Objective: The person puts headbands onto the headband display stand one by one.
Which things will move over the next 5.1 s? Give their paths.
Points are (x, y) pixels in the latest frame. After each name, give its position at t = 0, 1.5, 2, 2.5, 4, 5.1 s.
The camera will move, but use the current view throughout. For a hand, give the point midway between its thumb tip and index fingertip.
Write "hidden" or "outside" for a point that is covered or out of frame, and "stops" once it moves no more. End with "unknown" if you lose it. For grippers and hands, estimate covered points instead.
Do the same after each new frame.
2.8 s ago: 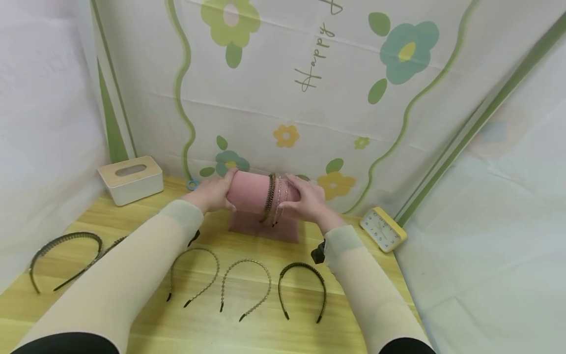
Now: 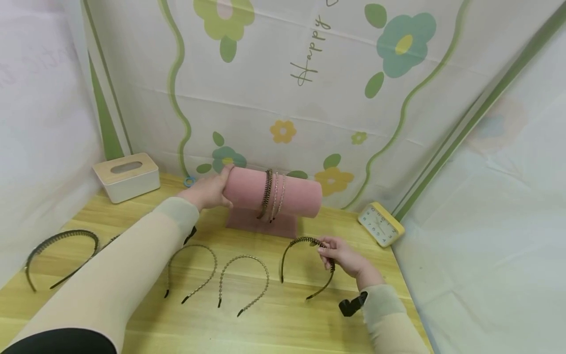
dark wavy headband: (308, 264) (332, 207) (326, 201) (321, 198) (309, 199) (296, 197)
right hand: (316, 250) (334, 195) (326, 186) (321, 183) (314, 182) (295, 187)

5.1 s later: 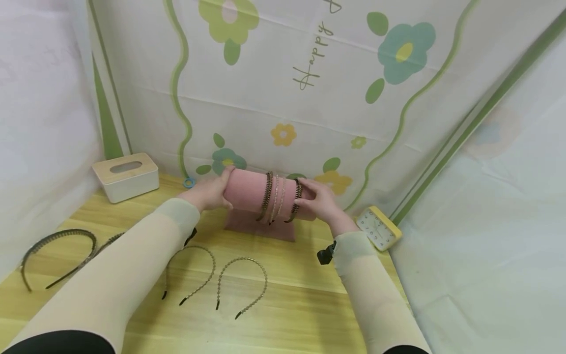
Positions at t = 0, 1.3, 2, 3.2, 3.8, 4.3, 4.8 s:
thin gold beaded headband: (241, 283) (241, 283) (241, 283) (248, 285) (284, 260) (330, 240) (333, 210)
right hand: (296, 189) (293, 181) (249, 241) (258, 262) (289, 244) (334, 224) (341, 197)

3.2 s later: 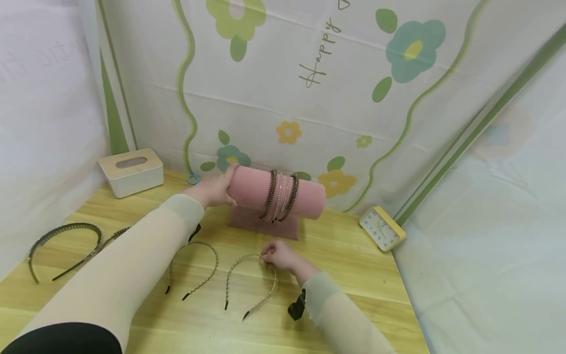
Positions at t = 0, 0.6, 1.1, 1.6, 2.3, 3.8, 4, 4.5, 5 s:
thin gold beaded headband: (250, 282) (287, 258) (334, 240) (337, 210) (326, 203) (317, 200) (315, 200) (314, 200) (307, 200)
right hand: (260, 259) (293, 243) (338, 223) (346, 196) (329, 183) (319, 183) (320, 185) (312, 194) (303, 192)

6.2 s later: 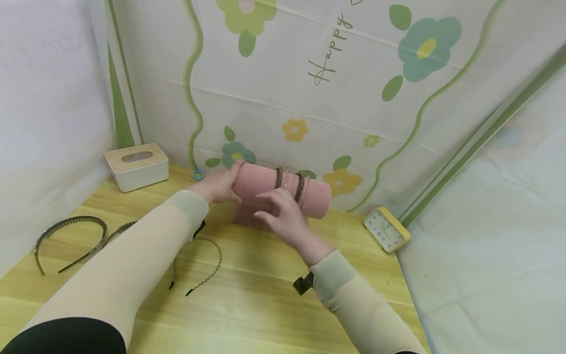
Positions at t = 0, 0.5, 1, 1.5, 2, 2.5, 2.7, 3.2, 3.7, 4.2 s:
thin gold twisted headband: (197, 264) (197, 264) (197, 264) (207, 269) (241, 272) (290, 261) (306, 254) (342, 243) (342, 208) (332, 200)
right hand: (255, 207) (226, 249) (216, 256) (228, 255) (255, 249) (294, 243) (312, 240) (345, 223) (349, 191) (336, 179)

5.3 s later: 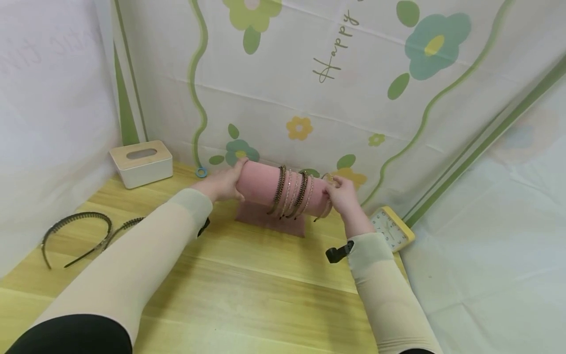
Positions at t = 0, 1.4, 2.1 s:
thin gold twisted headband: (327, 198) (322, 198) (316, 198)
right hand: (330, 181) (319, 194) (319, 195)

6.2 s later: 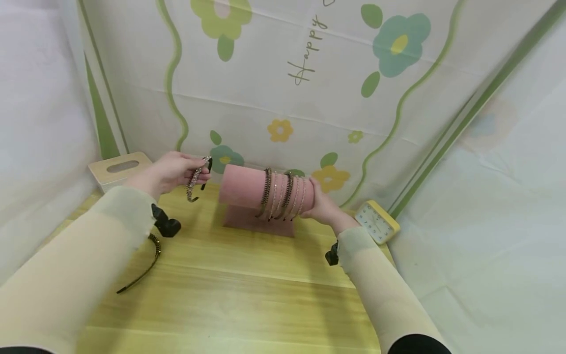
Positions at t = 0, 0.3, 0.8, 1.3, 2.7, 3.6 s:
black toothed headband: (199, 179) (211, 178) (217, 178) (228, 179) (235, 185) (250, 187)
left hand: (203, 162) (211, 157) (218, 158) (230, 160) (236, 183) (253, 185)

